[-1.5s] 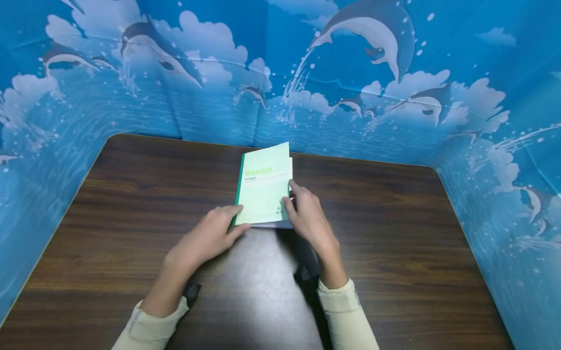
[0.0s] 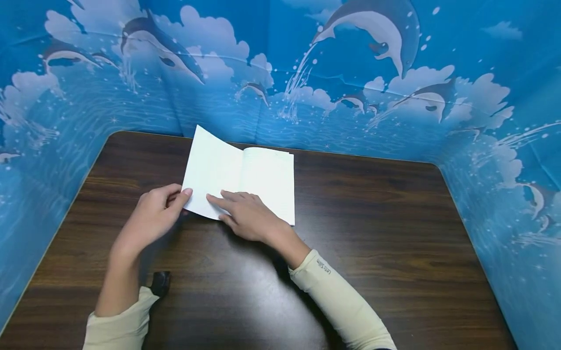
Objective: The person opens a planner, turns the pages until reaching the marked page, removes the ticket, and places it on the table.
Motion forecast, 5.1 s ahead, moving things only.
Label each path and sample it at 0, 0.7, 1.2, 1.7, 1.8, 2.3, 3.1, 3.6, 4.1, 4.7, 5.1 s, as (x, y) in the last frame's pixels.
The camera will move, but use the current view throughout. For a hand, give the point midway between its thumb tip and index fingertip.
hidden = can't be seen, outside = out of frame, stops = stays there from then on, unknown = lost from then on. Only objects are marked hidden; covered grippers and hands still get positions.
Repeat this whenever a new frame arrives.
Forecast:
left hand: (183, 191) (170, 210) stops
right hand: (207, 206) (214, 216) (245, 181) (275, 162) (275, 162) (275, 165) (274, 168) (276, 169) (283, 167) (279, 162) (267, 152)

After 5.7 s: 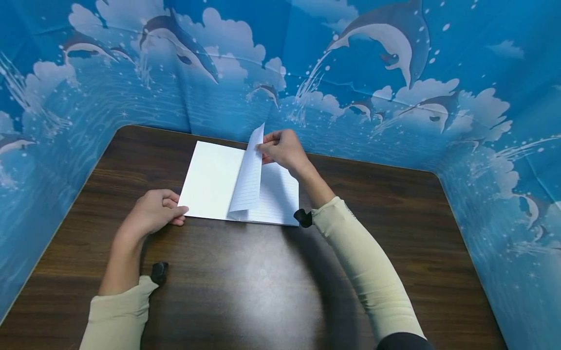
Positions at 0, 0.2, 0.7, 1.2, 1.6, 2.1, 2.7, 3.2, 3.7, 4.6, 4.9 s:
right hand: (251, 145) (246, 145) (226, 147) (210, 154) (199, 167) (199, 195) unknown

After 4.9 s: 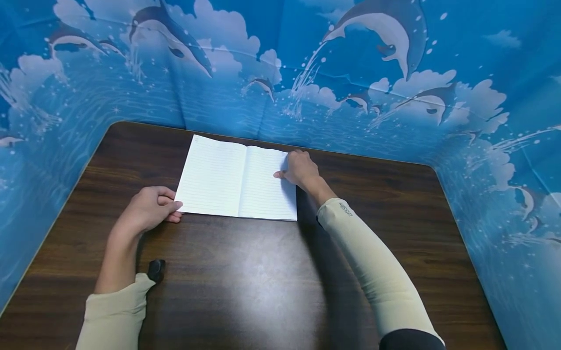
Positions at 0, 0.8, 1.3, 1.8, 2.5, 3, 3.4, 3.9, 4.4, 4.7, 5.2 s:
right hand: (275, 167) (273, 160) (284, 159) (285, 160) (285, 155) (279, 149) (270, 140) (251, 136) (222, 140) (210, 153) (199, 169)

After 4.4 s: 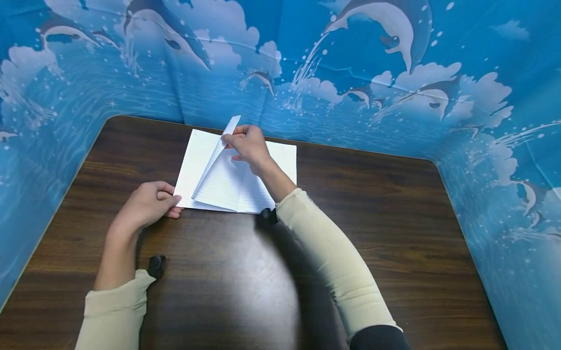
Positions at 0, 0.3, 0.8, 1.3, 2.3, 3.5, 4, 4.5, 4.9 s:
right hand: (221, 136) (209, 148) (198, 165) (190, 180) (194, 181) (251, 161) (269, 162) (277, 160) (275, 162)

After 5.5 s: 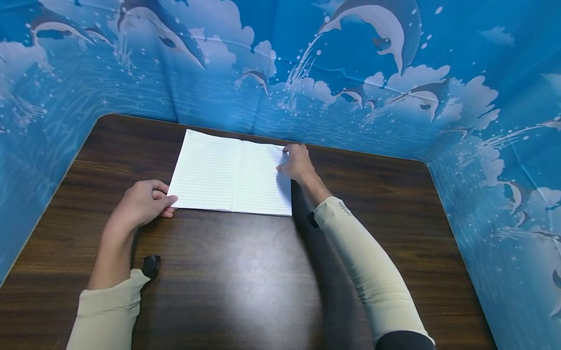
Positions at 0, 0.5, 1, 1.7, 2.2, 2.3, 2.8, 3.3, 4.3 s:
right hand: (274, 158) (279, 152) (282, 148) (270, 145) (262, 140) (259, 139) (245, 134) (224, 137) (197, 167)

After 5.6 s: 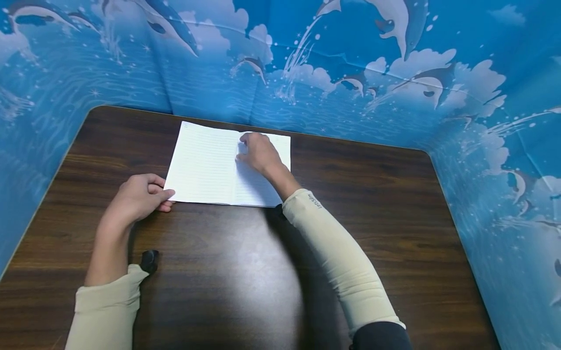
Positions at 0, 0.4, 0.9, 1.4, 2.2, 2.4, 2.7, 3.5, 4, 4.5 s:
right hand: (233, 147) (262, 143) (272, 145) (271, 146) (269, 143) (273, 139) (278, 134) (273, 132) (265, 127) (256, 125)

